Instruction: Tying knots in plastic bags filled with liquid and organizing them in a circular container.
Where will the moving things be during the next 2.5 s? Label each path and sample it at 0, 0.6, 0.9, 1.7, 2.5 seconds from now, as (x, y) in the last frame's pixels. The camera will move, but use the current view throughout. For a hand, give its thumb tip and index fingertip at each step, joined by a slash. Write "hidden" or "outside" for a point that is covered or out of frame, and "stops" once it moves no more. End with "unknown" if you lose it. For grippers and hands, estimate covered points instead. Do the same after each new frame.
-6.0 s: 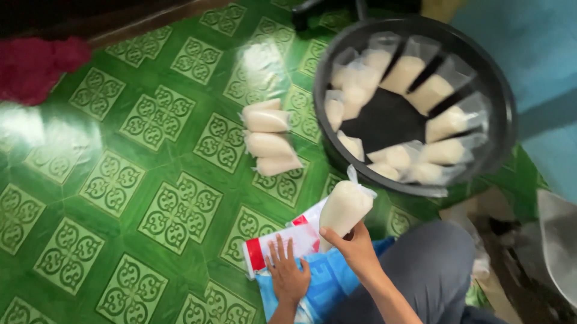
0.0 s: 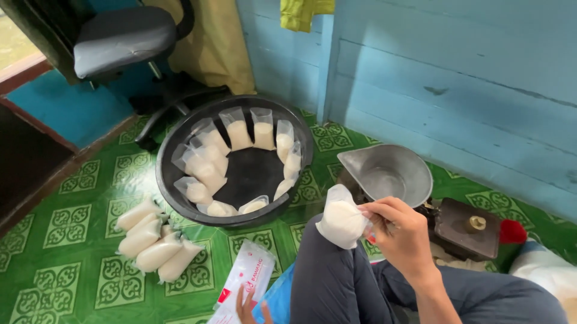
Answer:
clear plastic bag with white contents: (342, 221) (357, 225) (345, 234) (335, 234) (350, 252)
left hand: (272, 298)/(258, 286) (364, 249)/(360, 210) (349, 245)/(346, 229) (345, 246)/(340, 234) (360, 273)/(358, 241)
right hand: (373, 218)/(361, 207) (384, 223)/(374, 214) (373, 220)/(367, 205) (337, 212)/(346, 210) (341, 220)/(361, 229)

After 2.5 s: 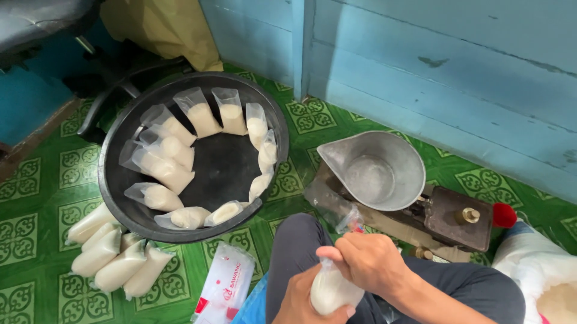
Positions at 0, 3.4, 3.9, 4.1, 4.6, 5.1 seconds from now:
clear plastic bag with white contents: (334, 288) hidden hidden (287, 228) (278, 245) (268, 264)

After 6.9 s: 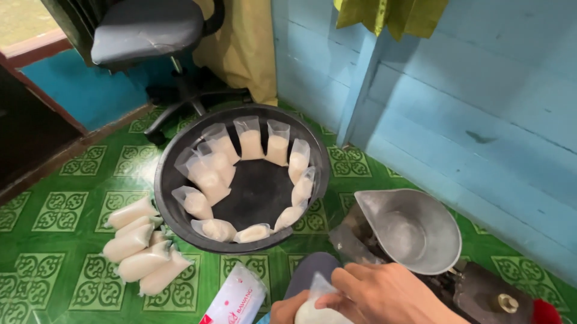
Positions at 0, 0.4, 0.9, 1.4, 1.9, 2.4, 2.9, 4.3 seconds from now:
clear plastic bag with white contents: (317, 308) (330, 275) (335, 268) (337, 274) (337, 276) (337, 279) stops
left hand: (319, 314)/(321, 297) (343, 290)/(330, 268) (347, 283)/(337, 263) (347, 291)/(341, 266) (353, 300)/(340, 253) (328, 267)/(331, 264) (367, 283)/(353, 237) (300, 266)/(318, 260)

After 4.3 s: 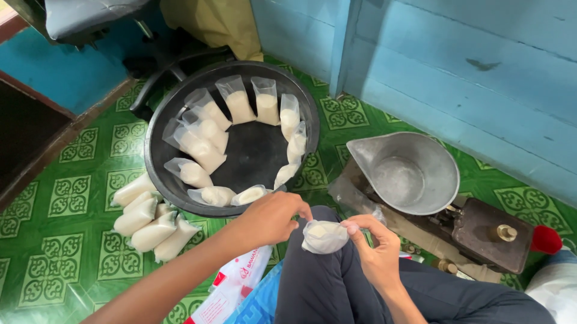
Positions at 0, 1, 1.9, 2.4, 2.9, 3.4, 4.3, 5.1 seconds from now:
clear plastic bag with white contents: (325, 237) (325, 237) (320, 243) (329, 240) (330, 239) (329, 239) (331, 242) (345, 239)
left hand: (289, 225)/(306, 218) (305, 232)/(307, 227) (338, 260)/(325, 213) (319, 244)/(314, 230) (316, 233)/(308, 231) (307, 245)/(305, 221) (319, 254)/(313, 239) (325, 242)/(319, 242)
right hand: (348, 229)/(344, 228) (348, 229)/(345, 227) (347, 230)/(343, 228) (348, 236)/(343, 230) (358, 236)/(352, 232) (354, 235)/(349, 231) (353, 235)/(347, 232) (361, 249)/(349, 218)

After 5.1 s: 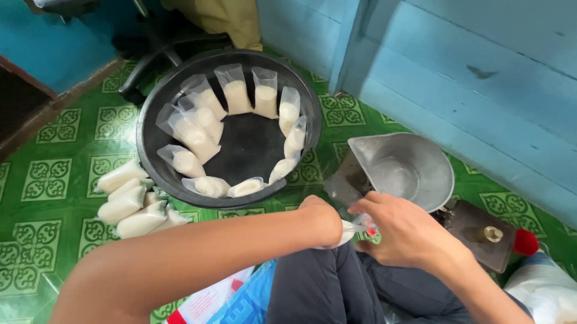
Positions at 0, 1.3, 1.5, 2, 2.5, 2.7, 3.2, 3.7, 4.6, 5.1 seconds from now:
clear plastic bag with white contents: (341, 233) (330, 244) (332, 246) (333, 249) (337, 247) (336, 247) (337, 248) (336, 248) (340, 253) (348, 265)
left hand: (321, 236)/(315, 236) (315, 235)/(313, 235) (323, 238)/(316, 235) (330, 237)/(319, 237) (322, 241)/(317, 237) (327, 238)/(321, 234) (330, 240)/(321, 234) (324, 238)/(319, 236) (328, 236)/(321, 244) (325, 264)/(319, 267)
right hand: (363, 244)/(353, 213) (334, 236)/(344, 232) (336, 236)/(352, 237) (333, 242)/(358, 241) (331, 238)/(353, 234) (334, 240)/(353, 236) (335, 241)/(355, 241) (339, 237)/(357, 240) (344, 243)/(355, 243) (357, 269)/(369, 262)

